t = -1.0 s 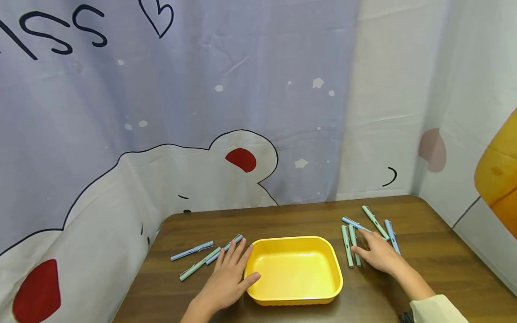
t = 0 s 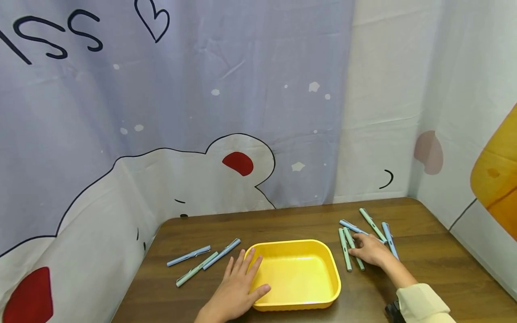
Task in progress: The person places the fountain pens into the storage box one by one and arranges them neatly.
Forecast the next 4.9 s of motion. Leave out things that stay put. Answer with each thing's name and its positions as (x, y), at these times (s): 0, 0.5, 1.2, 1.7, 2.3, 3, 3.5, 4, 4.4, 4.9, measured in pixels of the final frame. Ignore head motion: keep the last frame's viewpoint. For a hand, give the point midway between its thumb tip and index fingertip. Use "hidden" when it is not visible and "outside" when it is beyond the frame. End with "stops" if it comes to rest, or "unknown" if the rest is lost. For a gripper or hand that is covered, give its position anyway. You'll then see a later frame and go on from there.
light green fountain pen: (354, 249) (355, 248) (359, 246) (353, 241) (340, 244) (326, 252) (314, 254) (303, 259) (294, 265) (284, 271)
right hand: (347, 240) (347, 243) (351, 241) (344, 231) (331, 233) (317, 239) (306, 242) (295, 246) (286, 251) (276, 258)

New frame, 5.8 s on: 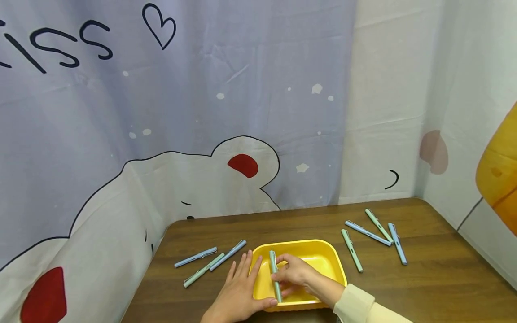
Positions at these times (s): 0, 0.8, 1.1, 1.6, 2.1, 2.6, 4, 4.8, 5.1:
right hand: (269, 269) (263, 274) (263, 275) (271, 270) (286, 252) (310, 235) (343, 240) stops

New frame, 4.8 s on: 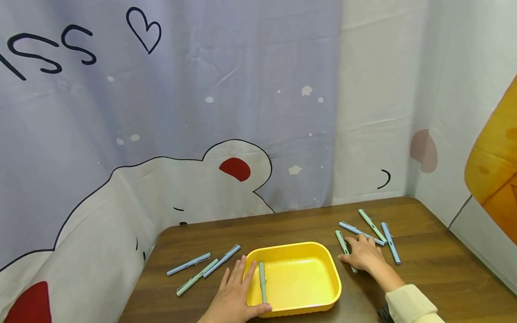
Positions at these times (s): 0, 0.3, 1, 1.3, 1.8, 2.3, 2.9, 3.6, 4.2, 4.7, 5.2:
light green fountain pen: (346, 251) (345, 251) (347, 254) (347, 249) (342, 242) (335, 241) (321, 245) (304, 256) (294, 265) (287, 271) (282, 277)
right hand: (339, 245) (338, 245) (340, 250) (338, 245) (333, 237) (326, 234) (314, 235) (297, 243) (287, 251) (280, 259) (274, 265)

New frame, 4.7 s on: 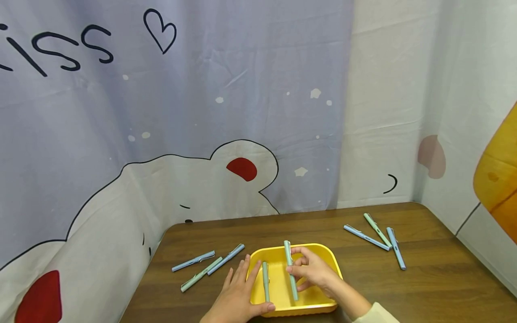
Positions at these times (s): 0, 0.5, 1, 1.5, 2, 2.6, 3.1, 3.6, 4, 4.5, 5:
light green fountain pen: (291, 271) (286, 276) (281, 279) (276, 282) stops
right hand: (284, 259) (278, 265) (275, 271) (271, 276) (269, 279) (270, 281) (276, 274) (291, 263) (301, 255) (319, 245) (335, 242)

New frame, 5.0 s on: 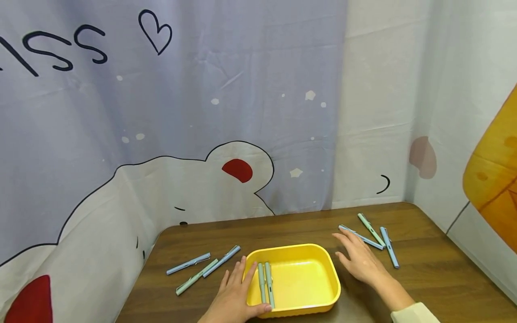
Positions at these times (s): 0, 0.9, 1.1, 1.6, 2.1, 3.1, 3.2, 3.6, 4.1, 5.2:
light blue fountain pen: (361, 237) (361, 237) (361, 237) (360, 237) (356, 240) (348, 246) (347, 245) (342, 238) (340, 233) (336, 238)
right hand: (330, 242) (340, 239) (342, 237) (344, 236) (345, 235) (340, 242) (340, 241) (334, 232) (332, 227) (330, 225)

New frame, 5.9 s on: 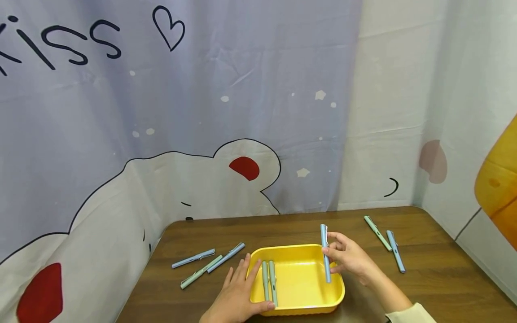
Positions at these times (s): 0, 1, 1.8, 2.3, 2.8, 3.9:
light blue fountain pen: (326, 253) (305, 269) (292, 277) (288, 278) (280, 283) (279, 283)
right hand: (319, 239) (297, 257) (286, 267) (282, 268) (279, 274) (275, 275)

